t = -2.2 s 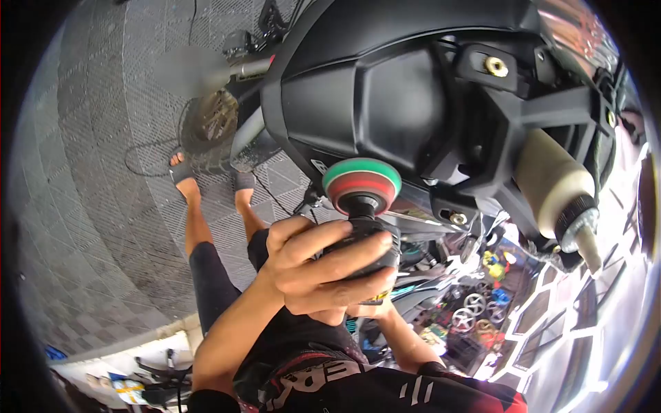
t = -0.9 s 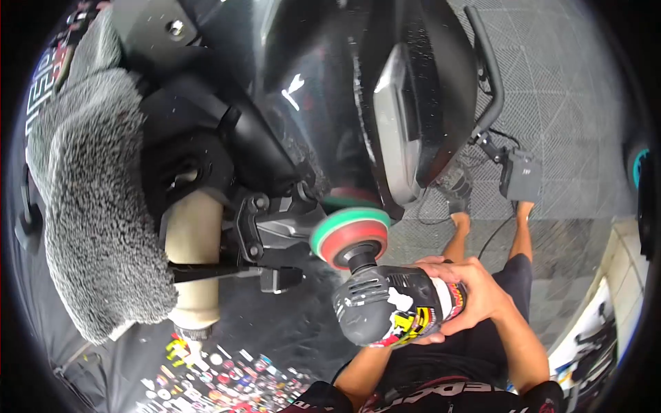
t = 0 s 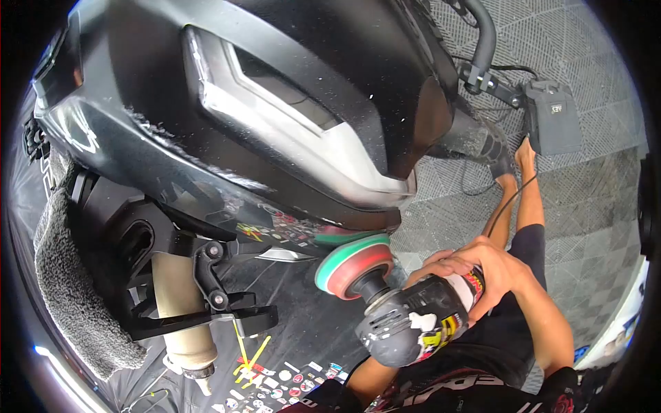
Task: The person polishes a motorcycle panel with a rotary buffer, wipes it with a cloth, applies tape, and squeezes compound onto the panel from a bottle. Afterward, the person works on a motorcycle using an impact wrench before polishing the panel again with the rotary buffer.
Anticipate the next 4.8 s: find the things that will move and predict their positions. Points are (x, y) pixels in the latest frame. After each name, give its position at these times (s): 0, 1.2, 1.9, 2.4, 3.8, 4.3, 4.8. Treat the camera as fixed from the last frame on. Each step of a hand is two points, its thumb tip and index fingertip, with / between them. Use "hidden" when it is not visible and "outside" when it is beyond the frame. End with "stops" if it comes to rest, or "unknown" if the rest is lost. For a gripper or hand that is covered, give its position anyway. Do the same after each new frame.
rotary buffer with green and red pad: (415, 315) (413, 325) (411, 331) (401, 331) (480, 337) hidden hidden
left hand: (470, 323)/(448, 270) (473, 309)/(443, 259) (472, 321)/(447, 267) (474, 353)/(452, 277) (476, 378)/(481, 338) unknown
right hand: (458, 321)/(460, 280) (454, 304)/(448, 268) (460, 314)/(454, 273) (472, 335)/(471, 286) (491, 389)/(476, 354) unknown

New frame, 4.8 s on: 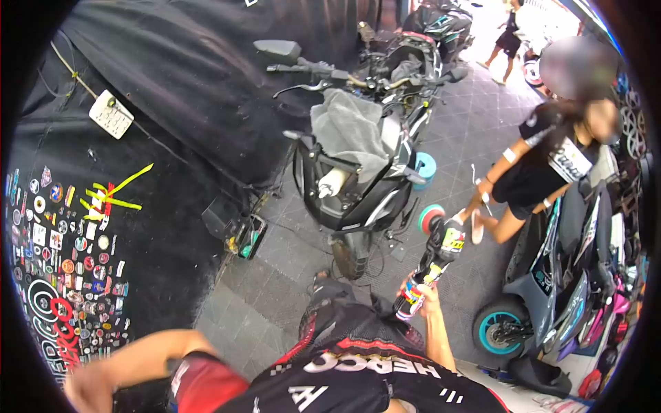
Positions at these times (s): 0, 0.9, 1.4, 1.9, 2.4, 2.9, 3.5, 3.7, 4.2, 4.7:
rotary buffer with green and red pad: (438, 253) (245, 181) (234, 171) (276, 193) (292, 221) (305, 237) (300, 238) (289, 234) (249, 224) (246, 224)
gray microfiber cloth: (349, 130) (343, 122) (432, 215) (376, 354) (407, 295) (421, 255) (435, 286) (400, 290) (392, 209) (397, 201)
right hand: (417, 288)/(411, 276) (337, 117)/(349, 111) (441, 233)/(443, 214) (351, 291)/(355, 288) (394, 297)/(399, 297) (430, 290)/(436, 292) (447, 285)/(459, 275) (408, 283)/(409, 282) (379, 178)/(391, 184) (386, 170)/(390, 178)

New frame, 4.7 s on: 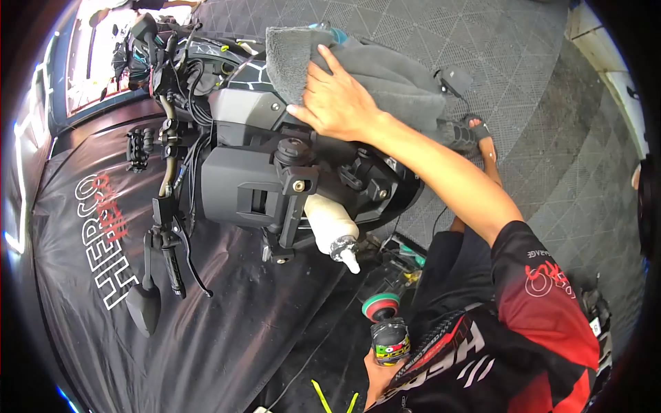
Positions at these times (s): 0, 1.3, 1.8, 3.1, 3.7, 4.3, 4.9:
rotary buffer with green and red pad: (389, 341) (389, 325) (401, 319) (417, 299) (500, 225) (514, 117) (493, 102)
gray microfiber cloth: (367, 83) (376, 113) (408, 130) (483, 206) (492, 146) stops
left hand: (408, 356)/(393, 341) (407, 343)/(393, 330) (411, 335)/(401, 321) (423, 318)/(412, 300) (501, 234)/(497, 213) (525, 189)/(513, 177) (487, 161)/(485, 155)
right hand: (298, 115)/(318, 102) (321, 93)/(339, 98) (442, 153)/(430, 158) (531, 195)/(526, 194) (516, 188)/(505, 188) (520, 141)/(510, 127) (513, 121)/(503, 112)

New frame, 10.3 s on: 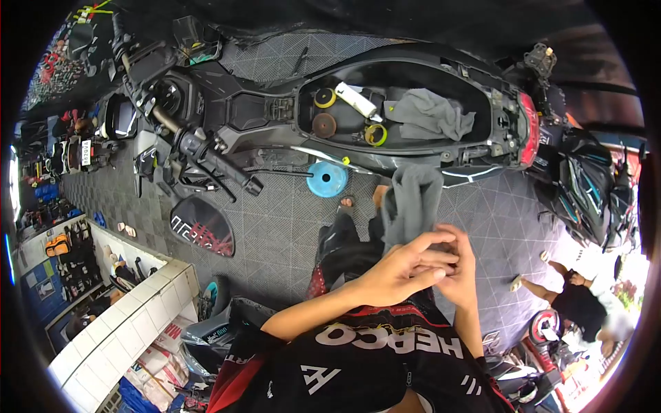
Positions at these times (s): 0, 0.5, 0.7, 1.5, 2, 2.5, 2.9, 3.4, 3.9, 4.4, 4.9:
gray microfiber cloth: (411, 206) (498, 196) (502, 154) (469, 109) stops
strip of neon yellow tape: (432, 179) (432, 179) (432, 179) (432, 179) (432, 179) (432, 179) (432, 179) (432, 179) (435, 178) (433, 191) (495, 237)
left hand: (440, 275)/(451, 236) (348, 159)/(344, 160) (340, 160)/(340, 161) (338, 203)/(343, 197) (344, 204)/(355, 205) (339, 210)/(340, 222) (318, 250)/(317, 250) (390, 276)/(386, 270) (447, 190)/(432, 179) (439, 188)/(433, 188) (499, 248)/(495, 243)
right hand: (422, 269)/(441, 228) (525, 175)/(525, 166) (545, 157)/(544, 150) (399, 161)/(399, 143) (391, 164)/(405, 144) (418, 223)/(419, 219) (413, 308)/(409, 307) (416, 346)/(410, 342) (429, 340)/(423, 339) (451, 325)/(446, 327) (512, 280)/(513, 274)

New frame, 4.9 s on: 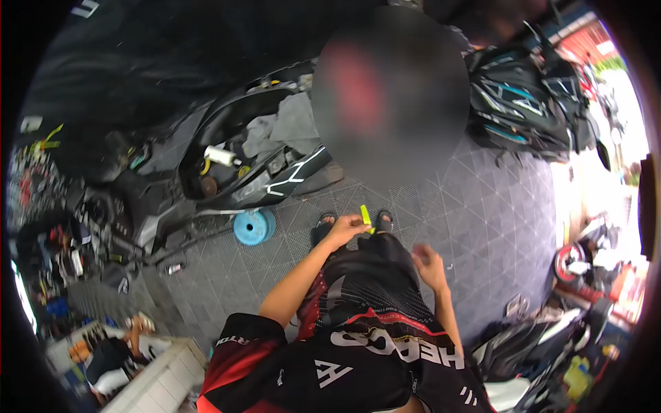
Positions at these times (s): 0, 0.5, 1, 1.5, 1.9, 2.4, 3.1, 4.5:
strip of neon yellow tape: (367, 218) (317, 306) (233, 377) (145, 325) (118, 326) (89, 315) (90, 280) (109, 250)
left hand: (370, 228)/(370, 224) (319, 321)/(318, 302) (234, 381)/(232, 366) (175, 362)/(169, 357) (133, 350)/(132, 349) (88, 315)/(87, 313) (87, 278)/(89, 276) (107, 247)/(107, 247)
right hand: (412, 256)/(416, 248) (333, 310)/(334, 303) (227, 377)/(229, 371) (143, 327)/(146, 325) (116, 327)/(117, 323) (87, 313)/(89, 314) (90, 285)/(91, 283) (109, 256)/(109, 256)

